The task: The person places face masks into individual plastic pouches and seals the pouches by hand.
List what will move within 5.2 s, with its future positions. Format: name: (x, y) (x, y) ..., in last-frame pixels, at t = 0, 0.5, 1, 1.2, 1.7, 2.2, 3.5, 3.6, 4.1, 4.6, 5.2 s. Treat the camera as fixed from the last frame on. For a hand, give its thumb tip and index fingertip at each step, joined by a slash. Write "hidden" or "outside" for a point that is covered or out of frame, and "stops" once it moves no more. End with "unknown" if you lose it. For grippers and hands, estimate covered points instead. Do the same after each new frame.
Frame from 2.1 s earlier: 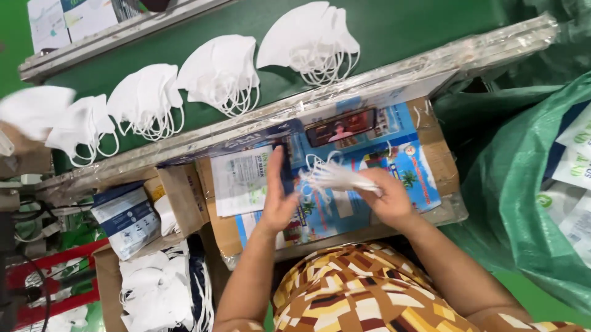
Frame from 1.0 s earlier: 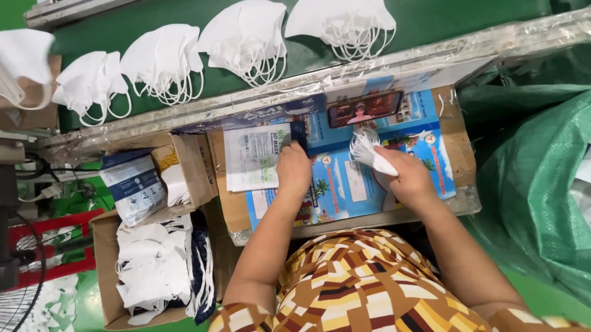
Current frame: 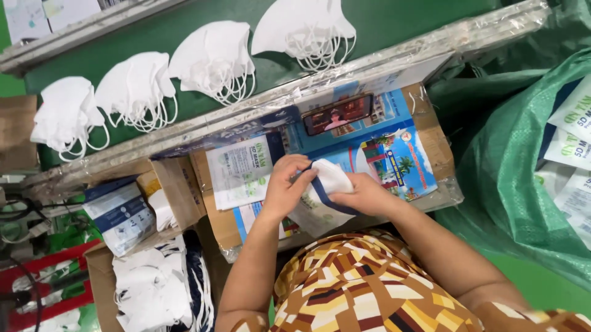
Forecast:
stack of white face masks: (305, 26) (305, 26) (305, 26) (305, 26) (392, 86) (339, 177) (332, 166) (332, 170) (331, 164) (327, 176) hidden
white and navy plastic pouch: (319, 203) (329, 197) (386, 125) (582, 120) (567, 156) stops
white and navy plastic pouch: (242, 172) (242, 172) (242, 172) (242, 172) (242, 172) (242, 172) (242, 167) (241, 169) (283, 173) (312, 200) (320, 198)
left hand: (311, 171)/(308, 167) (318, 168)/(311, 170) (305, 100)/(298, 85) (367, 36)/(345, 2) (357, 105)/(359, 81) (324, 191)/(330, 152) (283, 161)/(268, 148) (271, 153)/(266, 152) (316, 183)/(311, 181) (303, 169)/(302, 170) (326, 183)/(324, 177)
right hand: (333, 198)/(329, 187) (342, 187)/(339, 174) (411, 170)/(404, 178) (436, 169)/(433, 154) (415, 162)/(428, 130) (341, 197)/(350, 153) (354, 178)/(347, 158) (353, 180)/(343, 164) (326, 169)/(327, 159) (339, 197)/(328, 184) (333, 187)/(327, 178)

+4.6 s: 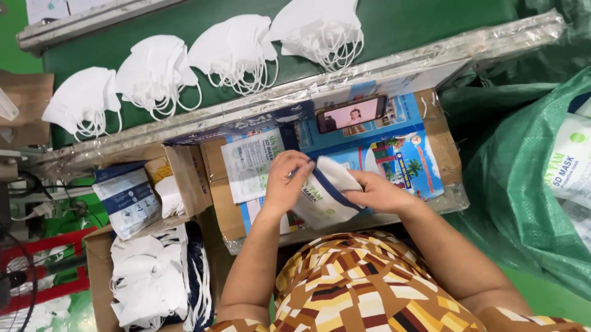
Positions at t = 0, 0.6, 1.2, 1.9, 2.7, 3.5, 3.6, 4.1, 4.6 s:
stack of white face masks: (318, 28) (318, 28) (318, 28) (314, 15) (346, 175) (378, 151) (356, 158) (315, 204) (331, 173)
white and navy plastic pouch: (320, 198) (328, 197) (338, 195) (571, 170) stops
white and navy plastic pouch: (256, 163) (256, 163) (256, 163) (256, 163) (256, 163) (244, 160) (247, 160) (261, 164) (305, 178)
left hand: (313, 167)/(311, 168) (336, 182)/(334, 176) (344, 184)/(341, 179) (343, 43)/(319, 6) (334, 200)/(340, 150) (281, 164)/(275, 153) (284, 163)/(280, 154) (285, 163)/(284, 166) (313, 173)/(310, 169)
right hand: (346, 197)/(335, 184) (341, 187)/(335, 178) (353, 187)/(348, 182) (408, 167)/(409, 147) (342, 196)/(355, 153) (374, 165)/(372, 148) (369, 171)/(364, 151) (328, 204)/(321, 172) (329, 195)/(324, 192)

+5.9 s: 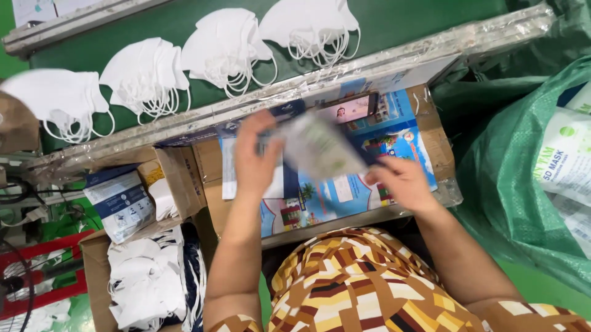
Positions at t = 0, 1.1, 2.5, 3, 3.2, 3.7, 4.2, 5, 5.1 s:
stack of white face masks: (309, 25) (332, 160) (359, 154) (307, 194) (307, 183) (333, 172) (320, 187) hidden hidden
white and navy plastic pouch: (323, 148) (559, 177) stops
white and navy plastic pouch: (254, 175) (254, 175) (256, 165) (267, 165) (274, 156) (282, 174) (316, 209) (312, 195) (310, 191)
left hand: (281, 139)/(271, 123) (288, 181)/(267, 135) (292, 171)/(286, 153) (303, 170)/(295, 170) (303, 181)/(296, 177) (321, 182)/(314, 181) (304, 174)/(302, 176) (301, 174)/(296, 171) (290, 167)/(291, 163)
right hand: (375, 172)/(370, 174) (351, 174)/(351, 156) (375, 154)/(372, 155) (325, 205)/(319, 187) (322, 184)/(325, 162) (334, 169)/(334, 162) (335, 195)/(325, 188) (342, 187)/(338, 181) (349, 186)/(348, 186)

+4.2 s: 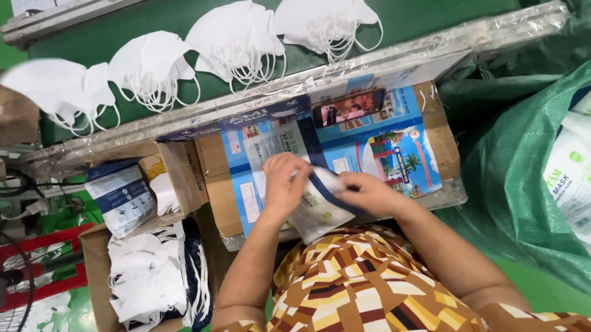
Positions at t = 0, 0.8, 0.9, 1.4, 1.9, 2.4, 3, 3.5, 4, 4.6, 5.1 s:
stack of white face masks: (325, 20) (325, 20) (325, 20) (324, 1) (353, 133) (346, 169) (349, 177) (380, 152) (394, 206) (349, 164) (338, 175)
white and navy plastic pouch: (319, 205) (315, 191) (314, 186) (569, 175) stops
white and navy plastic pouch: (280, 146) (280, 146) (280, 146) (280, 146) (280, 146) (280, 146) (280, 146) (263, 144) (259, 151) (303, 157) (317, 204)
left hand: (308, 169)/(306, 171) (305, 169)/(301, 166) (294, 162)/(295, 158) (359, 35)/outside (321, 155)/(324, 138) (327, 180)/(336, 160) (333, 190)/(351, 161) (297, 153)/(294, 140) (288, 151)/(282, 155) (319, 173)/(313, 172) (318, 169)/(314, 167)
right hand: (339, 191)/(329, 184) (346, 183)/(342, 177) (353, 182)/(352, 182) (399, 163)/(393, 150) (372, 149)/(373, 119) (346, 194)/(362, 140) (341, 190)/(339, 175) (380, 161)/(378, 151) (369, 190)/(353, 184) (343, 167)/(346, 157) (337, 192)/(328, 182)

